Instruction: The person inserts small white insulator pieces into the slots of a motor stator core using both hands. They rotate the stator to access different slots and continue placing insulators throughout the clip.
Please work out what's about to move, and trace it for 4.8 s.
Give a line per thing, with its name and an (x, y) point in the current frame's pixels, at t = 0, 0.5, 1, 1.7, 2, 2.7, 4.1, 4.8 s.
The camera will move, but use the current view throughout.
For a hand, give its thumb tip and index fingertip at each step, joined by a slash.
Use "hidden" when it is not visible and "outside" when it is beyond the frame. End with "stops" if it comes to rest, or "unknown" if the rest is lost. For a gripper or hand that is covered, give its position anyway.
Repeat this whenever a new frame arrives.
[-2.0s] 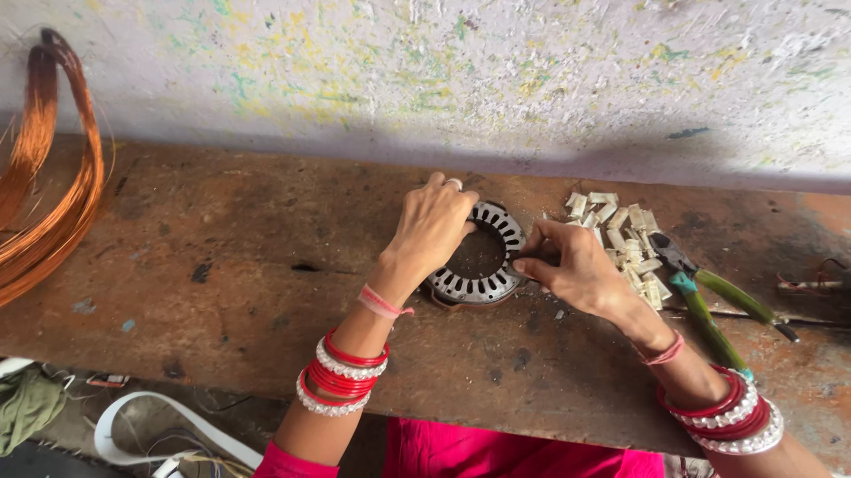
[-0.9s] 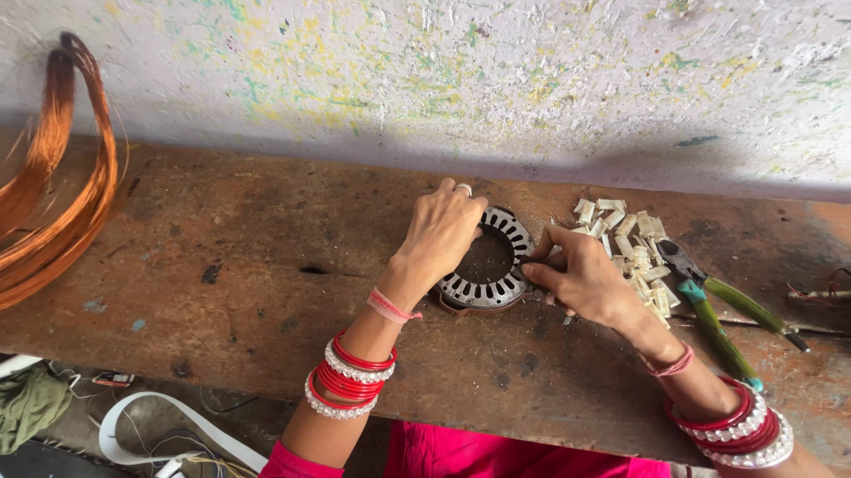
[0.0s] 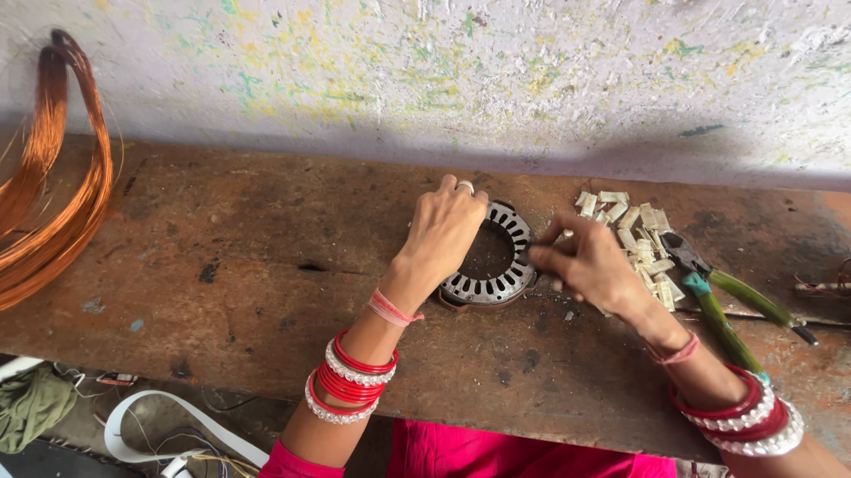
left hand: (456, 213)/(467, 202) (461, 214)/(468, 206) (459, 208)/(468, 198) (469, 222)/(475, 200) (468, 225)/(473, 200) (469, 227)/(476, 199) (475, 226)/(461, 207) (476, 226)/(461, 211)
right hand: (534, 249)/(540, 256) (537, 244)/(539, 243) (530, 265)/(538, 266) (525, 265)/(533, 265) (523, 272)/(530, 272) (525, 267)/(534, 268) (539, 238)/(544, 239) (536, 249)/(540, 248)

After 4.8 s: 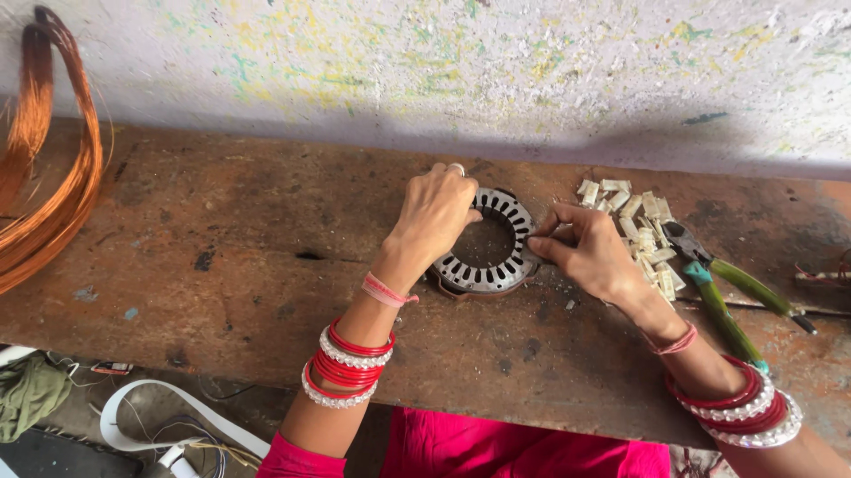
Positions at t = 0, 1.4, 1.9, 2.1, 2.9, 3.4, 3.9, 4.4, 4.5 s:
small folded dark sandpaper piece: (547, 235) (534, 244) (536, 243) (534, 237) (540, 227) (527, 237) hidden hidden hidden
left hand: (475, 216)/(459, 200) (481, 218)/(485, 181) (460, 205)/(451, 187) (449, 207)/(445, 179) (479, 208)/(478, 188) (479, 209)/(483, 188) (479, 206)/(487, 182) stops
right hand: (535, 239)/(539, 238) (529, 257)/(522, 237) (535, 238)/(524, 227) (535, 239)/(535, 233) (539, 245)/(526, 216) (538, 245)/(525, 231) (555, 249)/(518, 249) (555, 254)/(520, 253) (562, 257)/(522, 256)

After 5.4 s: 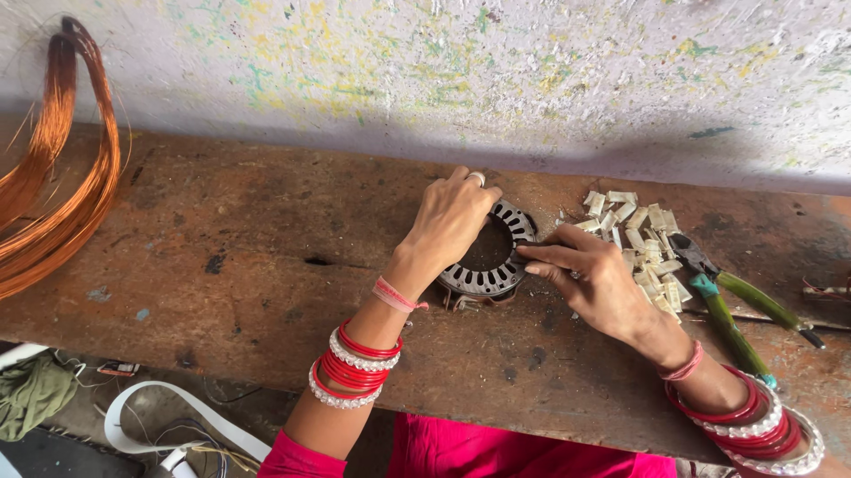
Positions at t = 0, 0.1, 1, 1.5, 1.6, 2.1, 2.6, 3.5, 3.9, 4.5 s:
slotted metal stator core: (485, 248) (485, 248) (479, 245) (496, 213) (503, 208) (514, 210) (520, 204) (523, 208) (518, 206) (524, 199)
small folded dark sandpaper piece: (528, 256) (525, 263) (530, 249) (541, 232) (545, 226) (544, 230) (530, 245) (544, 231) (553, 231) (530, 238)
left hand: (482, 211)/(487, 196) (482, 213)/(487, 189) (460, 221)/(430, 221) (486, 184)/(466, 154) (497, 183)/(478, 153) (518, 190)/(499, 161) (530, 187)/(509, 171) (532, 194)/(523, 169) (528, 191)/(519, 167) (537, 201)/(525, 169)
right hand: (545, 270)/(524, 251) (534, 277)/(519, 256) (537, 265)/(526, 238) (546, 253)/(543, 217) (549, 248)/(550, 211) (538, 257)/(536, 219) (535, 261)/(524, 228) (548, 248)/(543, 224) (560, 242)/(557, 228) (537, 259)/(527, 224)

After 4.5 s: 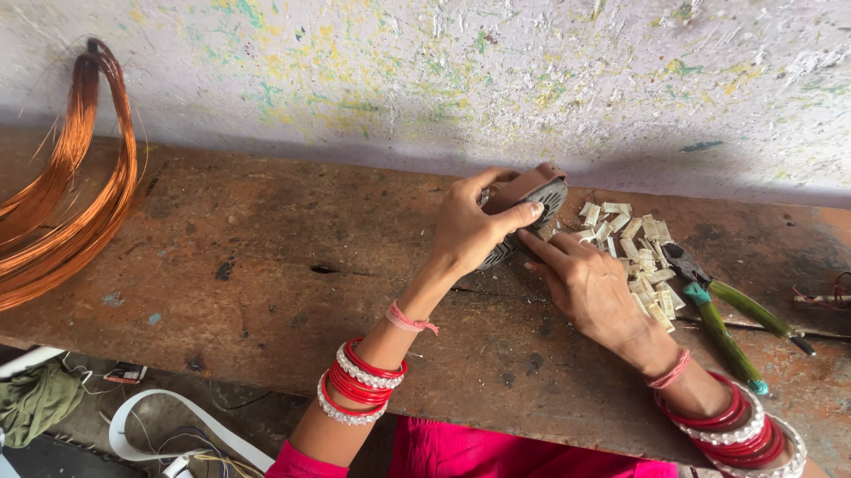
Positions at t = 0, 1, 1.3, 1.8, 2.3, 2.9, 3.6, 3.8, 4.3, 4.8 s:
small folded dark sandpaper piece: (529, 248) hidden hidden (512, 257) (514, 259) (542, 246) (562, 268) (564, 281) (579, 273) (579, 260)
left hand: (536, 212)/(524, 181) (531, 217)/(517, 196) (529, 217)/(515, 195) (533, 216)/(518, 193) (532, 214)/(516, 191) (536, 212)/(520, 188) (538, 213)/(527, 190) (536, 207)/(524, 191) (548, 219)/(513, 170) (575, 292)/(565, 222)
right hand: (536, 268)/(526, 235) (508, 274)/(496, 257) (504, 266)/(498, 256) (509, 269)/(502, 251) (510, 271)/(498, 254) (540, 253)/(540, 235) (585, 267)/(595, 264) (578, 267)/(588, 269) (580, 252)/(584, 262) (575, 231)/(576, 237)

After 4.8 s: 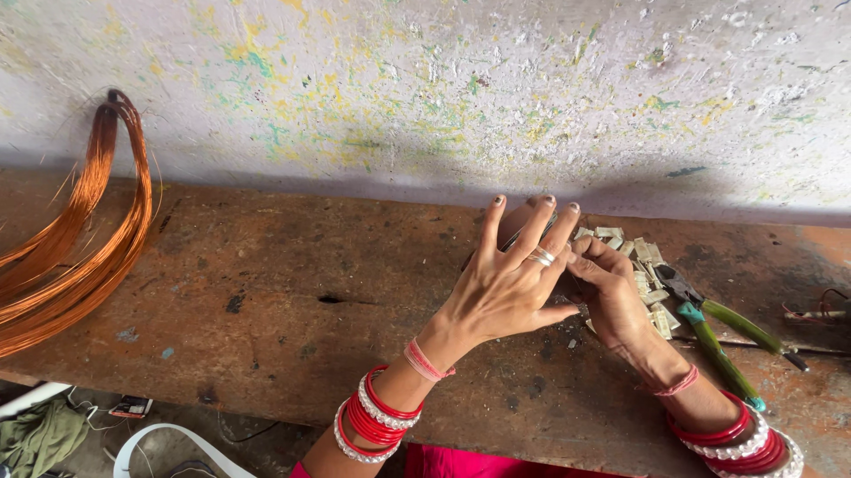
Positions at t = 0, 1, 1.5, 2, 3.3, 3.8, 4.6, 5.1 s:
slotted metal stator core: (527, 228) (525, 228) (527, 230) (528, 234) (514, 246) stops
small folded dark sandpaper piece: (577, 281) (577, 269) (581, 276) (549, 275) (518, 263) (521, 259) (545, 250) (509, 288)
left hand: (575, 313)/(562, 245) (542, 266)/(529, 269) (540, 260)/(532, 261) (522, 236)/(509, 187) (504, 214)/(498, 233) (508, 211)/(499, 235) (502, 213)/(505, 227) (501, 213)/(504, 227)
right hand: (572, 254)/(573, 259) (582, 280)/(584, 271) (607, 249)/(557, 272) (548, 288)/(527, 269) (558, 288)/(510, 258) (547, 279)/(519, 255) (569, 281)/(530, 253) (517, 302)/(498, 271)

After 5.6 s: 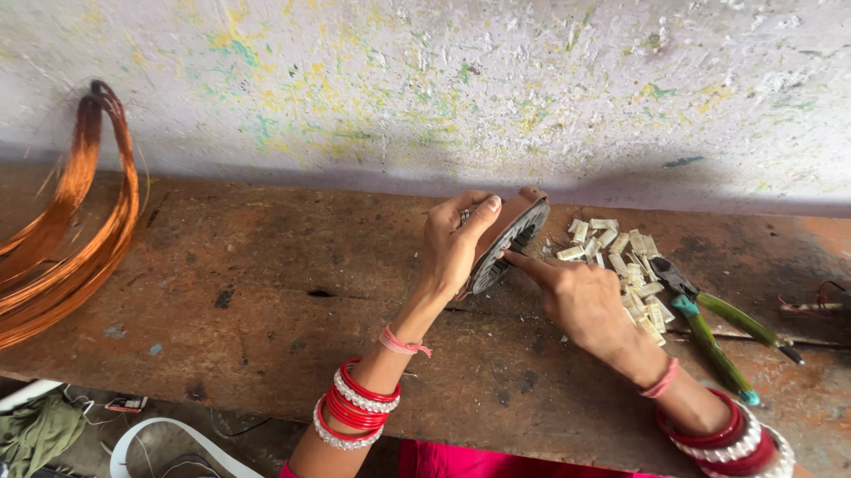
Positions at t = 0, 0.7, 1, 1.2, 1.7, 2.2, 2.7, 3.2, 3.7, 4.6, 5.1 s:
left hand: (492, 203)/(503, 206) (506, 210)/(507, 220) (502, 209)/(504, 221) (500, 208)/(503, 220) (500, 205)/(504, 217) (500, 206)/(505, 212) (514, 224)/(508, 229) (506, 215)/(507, 227) (491, 207)/(499, 231) (518, 263)/(508, 228) (515, 252)/(505, 251)
right hand: (547, 277)/(510, 251) (520, 283)/(506, 269) (513, 283)/(496, 265) (515, 294)/(490, 273) (542, 268)/(509, 246) (530, 275)/(512, 255) (525, 281)/(507, 259) (523, 267)/(496, 257) (526, 298)/(490, 260) (518, 273)/(527, 270) (541, 274)/(521, 251)

